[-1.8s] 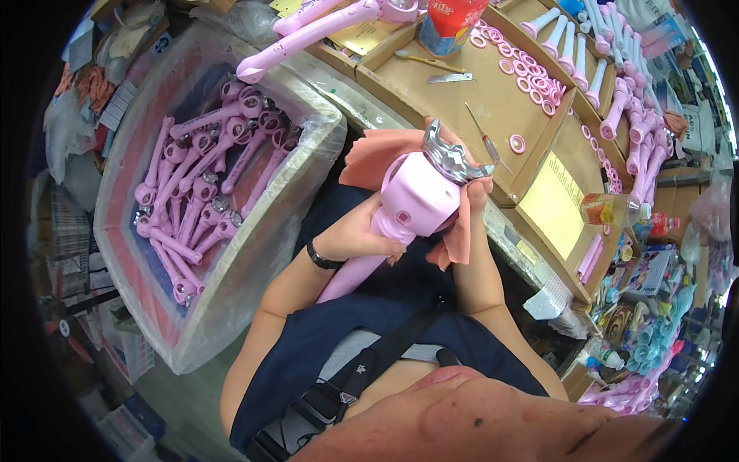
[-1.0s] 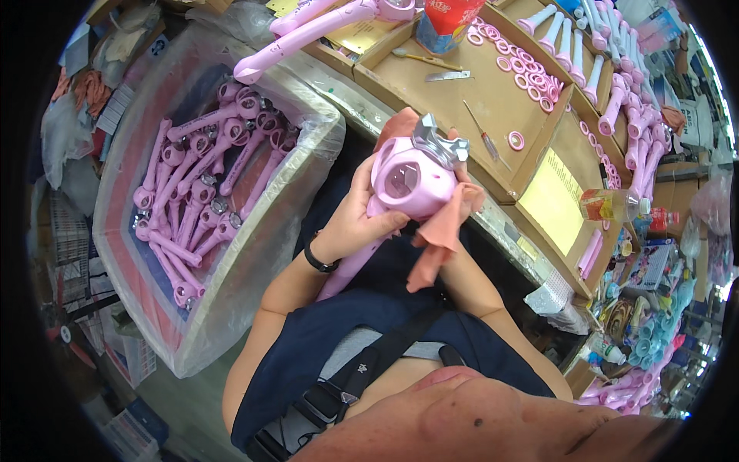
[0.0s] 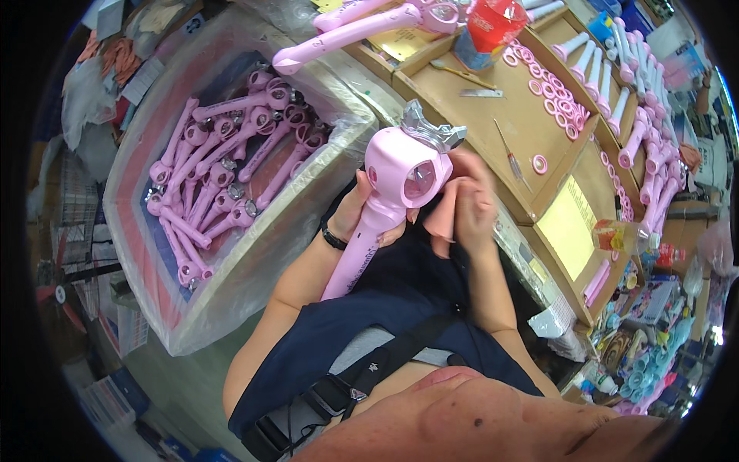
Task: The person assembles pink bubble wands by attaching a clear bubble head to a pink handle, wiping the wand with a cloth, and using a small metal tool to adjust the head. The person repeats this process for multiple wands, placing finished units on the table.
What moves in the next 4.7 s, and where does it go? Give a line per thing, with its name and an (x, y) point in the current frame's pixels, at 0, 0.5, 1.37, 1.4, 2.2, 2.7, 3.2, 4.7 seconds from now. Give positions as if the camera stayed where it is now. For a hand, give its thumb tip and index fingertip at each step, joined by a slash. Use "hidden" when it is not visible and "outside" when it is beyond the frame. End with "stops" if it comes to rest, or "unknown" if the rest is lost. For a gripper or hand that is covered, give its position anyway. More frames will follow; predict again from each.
pink bubble wand with silver crown: (379, 213) (352, 195) (388, 192) (390, 193) (390, 193) (395, 199) (334, 156) (380, 167)
salmon wiping cloth: (448, 210) (534, 127) (535, 136) stops
left hand: (349, 167)/(415, 189) (321, 141)/(377, 143) (367, 131)/(416, 148) (374, 133)/(420, 152) (417, 187)/(384, 121) (421, 200)/(391, 130) (304, 131)/(312, 106) (347, 144)/(388, 129)
right hand: (461, 179)/(457, 159) (521, 158)/(534, 152) (430, 154)/(465, 118) (422, 153)/(465, 114) (452, 172)/(477, 128) (431, 166)/(466, 126) (499, 150)/(500, 141) (391, 270)/(399, 234)

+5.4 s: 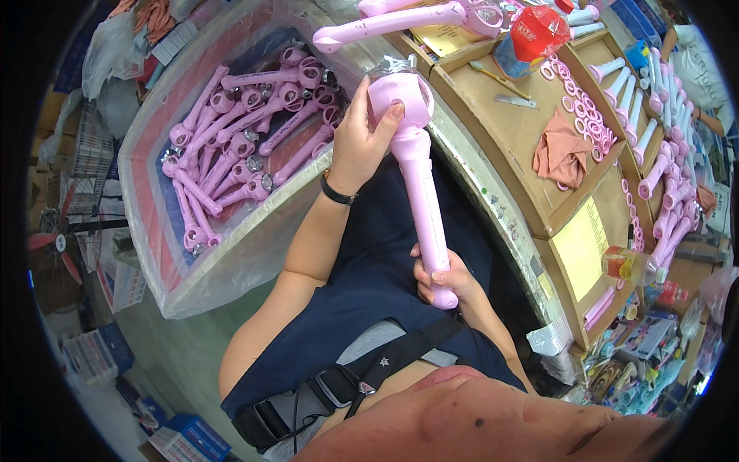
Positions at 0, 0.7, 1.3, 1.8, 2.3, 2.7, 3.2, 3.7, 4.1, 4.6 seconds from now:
pink bubble wand with silver crown: (416, 173) (415, 168) (434, 184) (438, 190) (430, 194) (430, 195) (435, 195) (419, 197) (490, 228) (516, 252)
small metal blade with yellow grip: (545, 282) (545, 282) (545, 282) (545, 282) (545, 282) (545, 282) (545, 282) (545, 282) (529, 288) (556, 218)
left hand: (395, 108)/(369, 81) (394, 114)/(362, 91) (395, 127)/(369, 92) (393, 134)/(356, 97) (372, 114)/(352, 89) (356, 117)/(354, 97) (340, 121)/(362, 123) (341, 149)/(422, 130) (444, 156)/(504, 175) (473, 176)/(534, 199)
right hand: (435, 280)/(414, 254) (427, 259)/(446, 224) (445, 284)/(454, 243) (453, 293)/(464, 248) (447, 287)/(462, 246) (447, 290)/(460, 245) (452, 291)/(455, 252) (456, 285)/(458, 256) (529, 300)/(543, 291) (544, 231)/(558, 223)

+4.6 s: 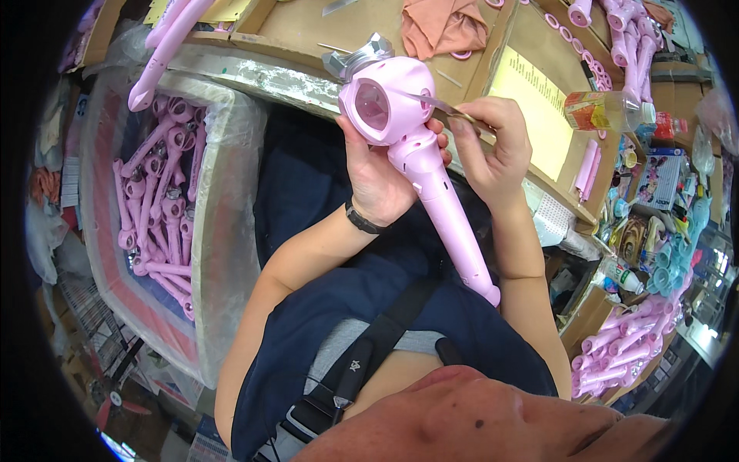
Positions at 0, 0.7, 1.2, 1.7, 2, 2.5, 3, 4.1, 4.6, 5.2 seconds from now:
pink bubble wand with silver crown: (425, 171) (423, 173) (422, 174) (424, 172) (426, 172) (425, 174) (357, 151) (312, 153) (311, 153) (275, 154)
small metal blade with yellow grip: (445, 109) (429, 123) (421, 126) (439, 109) (434, 119) (413, 117) (480, 157) (486, 170) stops
left hand: (319, 119)/(417, 95) (321, 118)/(405, 86) (321, 120)/(395, 87) (319, 119)/(404, 83) (326, 116)/(397, 86) (312, 127)/(394, 90) (261, 138)/(360, 88) (231, 154)/(281, 104) (231, 145)/(274, 103) (187, 181)/(214, 106)
right hand: (452, 126)/(461, 108) (432, 129)/(442, 119) (426, 132)/(435, 125) (435, 122)/(446, 113) (435, 120)/(444, 114) (436, 121)/(445, 116) (479, 159)/(489, 154) (512, 69)/(525, 59) (515, 70)/(519, 56) (576, 67)/(547, 59)

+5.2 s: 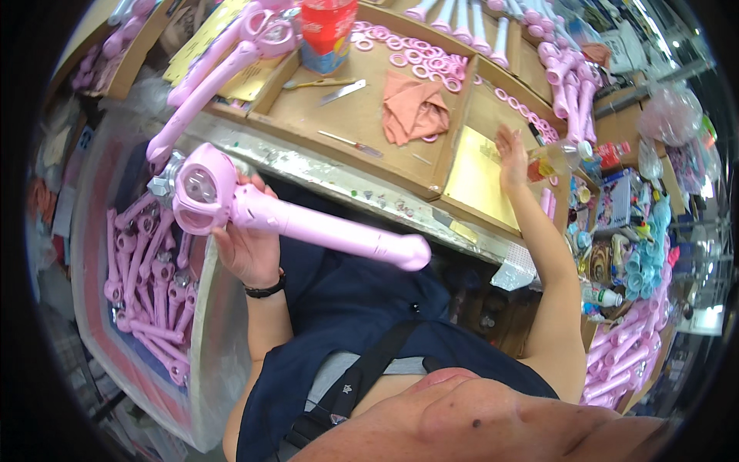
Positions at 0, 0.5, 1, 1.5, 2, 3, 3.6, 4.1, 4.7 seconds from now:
pink bubble wand with silver crown: (289, 219) (293, 202) (292, 221) (288, 219) (290, 217) (262, 116) (265, 164) (272, 155) (290, 161)
left hand: (213, 232)/(235, 173) (233, 248)/(234, 193) (244, 274)/(236, 206) (240, 271)/(234, 205) unknown
right hand: (523, 130)/(499, 129) (445, 185)/(442, 171) (389, 189)/(386, 179) (381, 189)/(379, 178) (377, 193)/(376, 179) (334, 202)/(345, 178) (351, 274)/(315, 268) (332, 268)/(312, 237) (382, 231)/(333, 253)

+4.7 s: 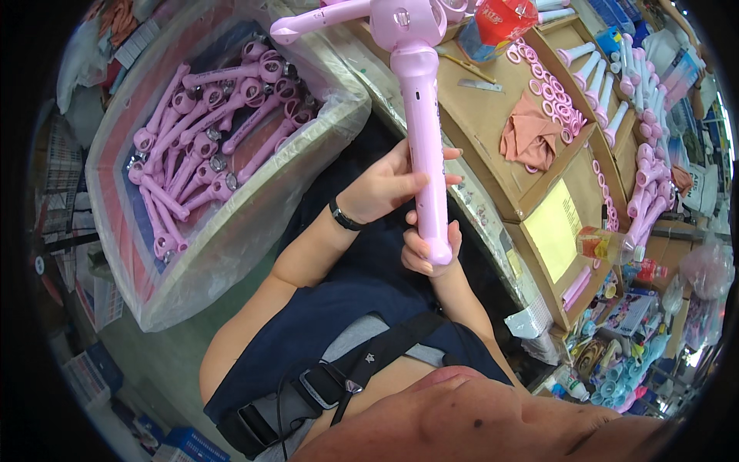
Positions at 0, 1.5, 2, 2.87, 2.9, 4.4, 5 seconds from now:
pink bubble wand with silver crown: (421, 115) (475, 104) (644, 143) hidden hidden hidden (631, 156)
pink bubble wand with silver crown: hidden hidden hidden (274, 175) (276, 175) (486, 145) (498, 157)
salmon wiping cloth: (530, 134) (530, 134) (530, 134) (530, 134) (530, 134) (602, 138) (500, 121)
left hand: (429, 175)/(439, 130) (369, 84)/(404, 76) (306, 180)/(316, 175) (254, 197)/(253, 191) (258, 198)/(258, 191) (427, 230)/(438, 183) (426, 243)/(438, 188)
right hand: (461, 223)/(407, 218) (437, 235)/(444, 205) (624, 160)/(635, 168) (606, 208)/(611, 204) (608, 227)/(613, 223) (647, 163)/(646, 146) (523, 125)/(510, 126)

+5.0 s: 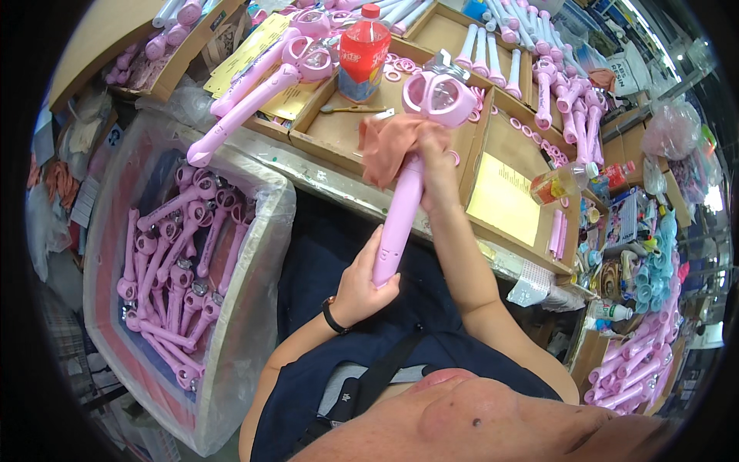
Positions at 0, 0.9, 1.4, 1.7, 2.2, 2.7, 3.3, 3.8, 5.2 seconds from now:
pink bubble wand with silver crown: (411, 173) (354, 153) (297, 219) (285, 223) (276, 220) (279, 220) (293, 211) (328, 245) (368, 244)
salmon wiping cloth: (396, 143) (356, 249) (354, 316) (386, 305) (359, 269) (360, 278) (374, 227) (364, 154) (350, 172)
left hand: (392, 275)/(377, 225) (314, 244)/(322, 218) (231, 180)/(273, 163) (206, 215)/(259, 159) (208, 228)/(250, 175) (202, 221)/(250, 165) (245, 193)/(293, 174) (326, 197)/(320, 172) (384, 257)/(345, 202)
right hand: (417, 135)/(408, 142) (345, 260)/(348, 226) (368, 311)/(351, 282) (396, 282)/(364, 282) (380, 259)/(384, 239) (377, 278)/(373, 251) (399, 215)/(396, 190) (337, 207)/(328, 179) (445, 171)/(361, 157)

